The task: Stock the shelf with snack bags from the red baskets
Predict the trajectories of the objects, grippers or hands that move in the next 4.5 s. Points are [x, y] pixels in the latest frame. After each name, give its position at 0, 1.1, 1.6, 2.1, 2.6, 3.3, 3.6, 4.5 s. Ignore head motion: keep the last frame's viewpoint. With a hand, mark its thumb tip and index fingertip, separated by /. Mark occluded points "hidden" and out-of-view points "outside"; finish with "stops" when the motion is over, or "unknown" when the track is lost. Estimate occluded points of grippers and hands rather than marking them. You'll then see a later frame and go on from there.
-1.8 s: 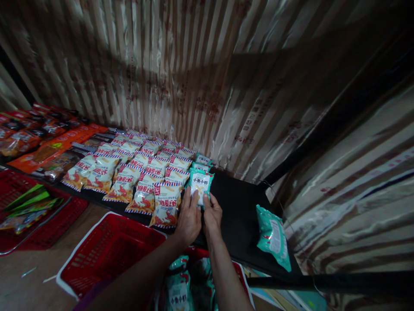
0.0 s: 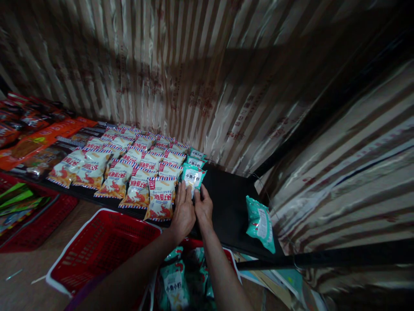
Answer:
left hand: [191, 201]/[190, 186] [193, 197]/[189, 183] [191, 197]/[189, 183] [192, 196]/[193, 180] [195, 194]/[194, 178] [194, 192]/[194, 177] [195, 193]/[194, 177] [193, 195]/[193, 179]

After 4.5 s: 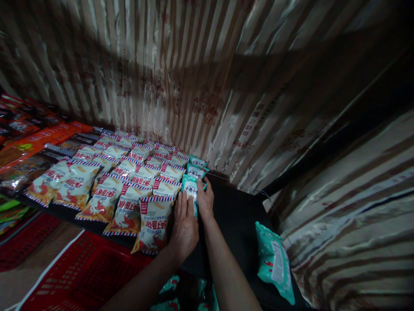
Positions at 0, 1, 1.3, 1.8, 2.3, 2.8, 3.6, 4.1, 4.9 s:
teal and white snack bag: [191, 193] [186, 201] stops
teal and white snack bag: [275, 261] [271, 249] [245, 254] outside hidden hidden hidden hidden hidden
left hand: [192, 219]/[192, 198] [236, 287]/[238, 265] [241, 279]/[234, 259] outside unknown
right hand: [200, 180]/[204, 177] [261, 258]/[273, 243] [244, 271]/[246, 247] outside unknown

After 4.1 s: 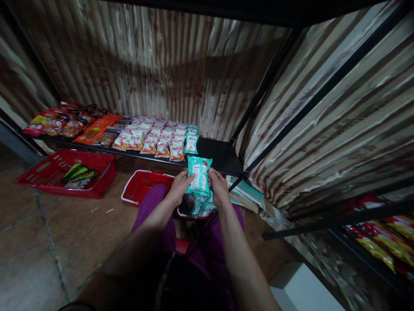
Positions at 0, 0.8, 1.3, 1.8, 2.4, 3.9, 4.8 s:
right hand: [209, 169]/[208, 170] [203, 175]/[203, 172] [204, 179]/[203, 171] [202, 178]/[202, 170] [206, 182]/[207, 174] [209, 170]/[208, 170] [200, 182]/[202, 179]

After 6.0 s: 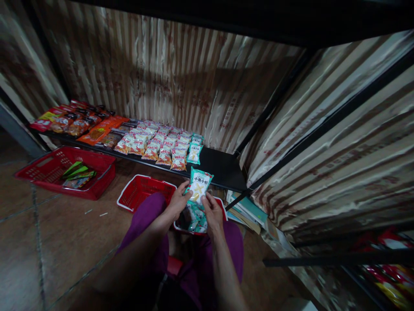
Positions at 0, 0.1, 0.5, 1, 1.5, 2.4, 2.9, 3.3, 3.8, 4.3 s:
teal and white snack bag: [199, 187] [199, 186] [199, 186] [200, 185] [201, 180] [203, 159] [201, 156] [200, 157] stops
left hand: [195, 192]/[191, 181] [195, 192]/[191, 182] [194, 192]/[191, 185] [193, 191]/[192, 184] [194, 186]/[193, 180] [195, 168]/[196, 160] [193, 162]/[196, 156] [193, 164]/[195, 157] [194, 167]/[194, 159] [195, 170]/[195, 159]
right hand: [203, 196]/[203, 191] [203, 195]/[203, 191] [203, 195]/[204, 191] [204, 194]/[206, 190] [205, 188]/[206, 184] [206, 164]/[208, 163] [203, 161]/[205, 160] [203, 162]/[204, 161] stops

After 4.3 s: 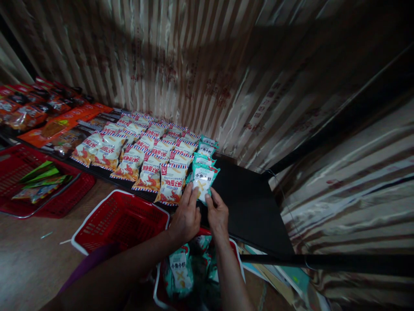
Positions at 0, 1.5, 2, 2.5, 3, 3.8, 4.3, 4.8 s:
left hand: [196, 209]/[198, 188] [196, 205]/[199, 184] [195, 203]/[198, 183] [195, 203]/[198, 184] [196, 203]/[198, 183] [195, 207]/[200, 188] [178, 207]/[186, 192] [177, 203]/[183, 187]

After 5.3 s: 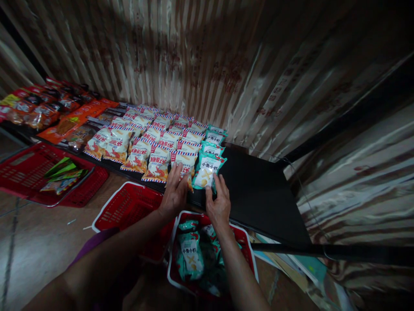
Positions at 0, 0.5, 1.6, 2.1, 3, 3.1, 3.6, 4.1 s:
left hand: [186, 186]/[192, 173] [184, 185]/[192, 172] [184, 184]/[192, 171] [184, 184]/[193, 171] [200, 233]/[211, 230] [193, 233]/[203, 231] [183, 239]/[186, 240] [181, 253]/[184, 253]
right hand: [209, 187]/[214, 174] [209, 186]/[215, 173] [207, 179]/[220, 169] [206, 179]/[219, 169] [222, 219]/[218, 203] [212, 226]/[207, 213] [194, 240]/[192, 236] [193, 255]/[193, 250]

